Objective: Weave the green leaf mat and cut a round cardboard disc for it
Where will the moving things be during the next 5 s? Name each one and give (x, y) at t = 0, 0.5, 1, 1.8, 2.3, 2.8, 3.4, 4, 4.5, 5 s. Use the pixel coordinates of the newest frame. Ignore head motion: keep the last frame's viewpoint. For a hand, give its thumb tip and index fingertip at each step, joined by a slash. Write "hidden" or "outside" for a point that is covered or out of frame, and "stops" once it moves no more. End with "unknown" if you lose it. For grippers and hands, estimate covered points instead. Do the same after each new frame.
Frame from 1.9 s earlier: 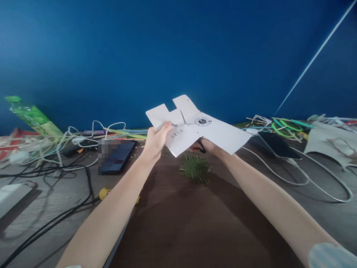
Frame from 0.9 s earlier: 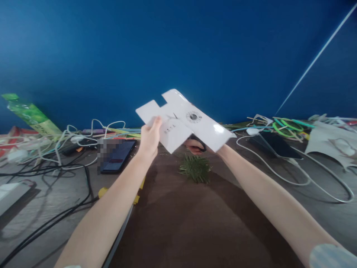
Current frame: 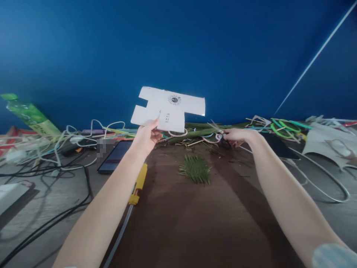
white printed cardboard sheet: (167, 104) (181, 101) (180, 102) (185, 108) (179, 117) (182, 118) (173, 120) (181, 112) (182, 96) (191, 108)
left hand: (160, 121)/(160, 120) (166, 122)/(168, 120) (167, 122)/(168, 119) (173, 120)/(181, 121) (171, 126)/(169, 124) (174, 134)/(174, 132) unknown
right hand: (224, 140)/(220, 138) (225, 135)/(221, 134) (223, 134)/(222, 134) (199, 120)/(194, 120) (195, 126)/(193, 122) (195, 131)/(185, 121) (192, 132)/(174, 137) (193, 128)/(185, 121) (193, 125)/(184, 117) (181, 130)/(179, 133)

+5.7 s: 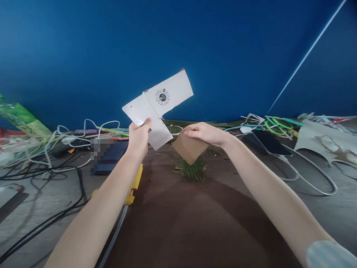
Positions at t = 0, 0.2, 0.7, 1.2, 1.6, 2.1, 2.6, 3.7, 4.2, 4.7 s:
white printed cardboard sheet: (158, 103) (159, 106) (176, 110) (177, 125) (233, 97) hidden hidden (281, 141) stops
small brown cardboard piece: (190, 147) (192, 158) (189, 163) stops
left hand: (153, 118)/(151, 116) (156, 120)/(153, 116) (170, 124)/(168, 122) (177, 127)/(177, 124) (169, 121)/(176, 125) (165, 121)/(178, 124) (165, 121)/(180, 124) (165, 124)/(178, 125) (181, 130)/(190, 125) unknown
right hand: (184, 134)/(180, 137) (184, 149)/(180, 147) (183, 130)/(181, 131) (185, 133)/(186, 130) (232, 105)/(234, 104) unknown

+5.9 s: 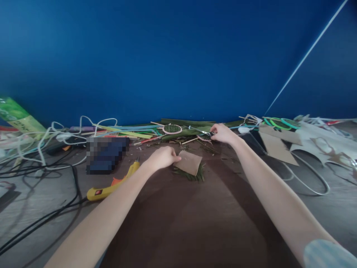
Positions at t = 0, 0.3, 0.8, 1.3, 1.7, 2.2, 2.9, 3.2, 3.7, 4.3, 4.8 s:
small brown cardboard piece: (189, 162) (189, 163) (190, 162) (190, 162) (189, 162) (188, 157) (164, 127) (161, 123) (167, 129) (169, 130) (170, 132)
black-handled scissors: (209, 135) (209, 134) (209, 135) (211, 126) (202, 125) (191, 135) (193, 124) (181, 131) (182, 132) stops
left hand: (180, 158)/(175, 162) (179, 163)/(175, 163) (182, 162)/(175, 163) (184, 162)/(176, 158) (182, 160)/(178, 155) (184, 171)/(178, 144) (162, 130)/(155, 124) (162, 129)/(159, 123) (168, 135)/(168, 128) stops
right hand: (211, 139)/(209, 134) (211, 140)/(210, 132) (216, 140)/(213, 138) (215, 132)/(215, 128) (205, 134)/(204, 133) (195, 143)/(195, 140) (185, 129)/(193, 133) (175, 133)/(180, 142) (179, 133)/(184, 141) (178, 138)/(188, 143) (178, 139)/(187, 144)

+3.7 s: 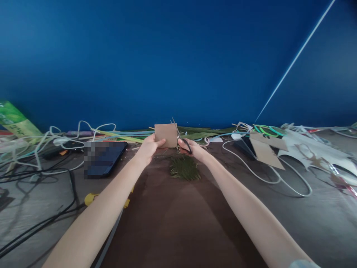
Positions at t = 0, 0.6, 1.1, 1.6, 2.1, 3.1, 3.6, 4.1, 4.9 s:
left hand: (167, 140)/(166, 134) (169, 141)/(168, 134) (167, 142)/(167, 135) (163, 137)/(159, 129) (162, 134)/(157, 125) (162, 139)/(161, 133) (165, 139)/(165, 131) stops

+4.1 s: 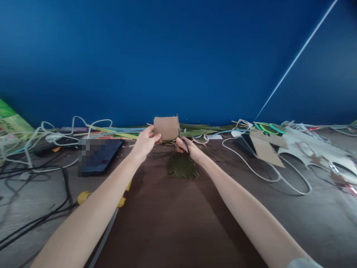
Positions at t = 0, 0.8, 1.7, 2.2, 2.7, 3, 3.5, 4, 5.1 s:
left hand: (162, 134)/(161, 128) (163, 135)/(162, 129) (162, 135)/(163, 127) (159, 136)/(159, 125) (155, 127)/(153, 123) (166, 134)/(168, 135) (168, 135)/(169, 136) (159, 126)/(161, 128) (161, 130)/(165, 131)

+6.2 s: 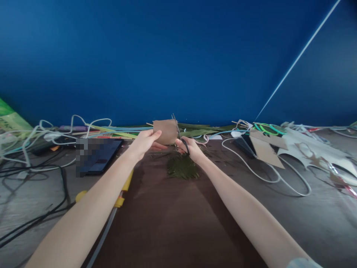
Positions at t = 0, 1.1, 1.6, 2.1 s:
small brown cardboard piece: (166, 132) (164, 131) (165, 127) (163, 125)
left hand: (162, 132)/(166, 132) (158, 127)/(157, 127) (164, 133)/(166, 128) (159, 128)/(159, 126)

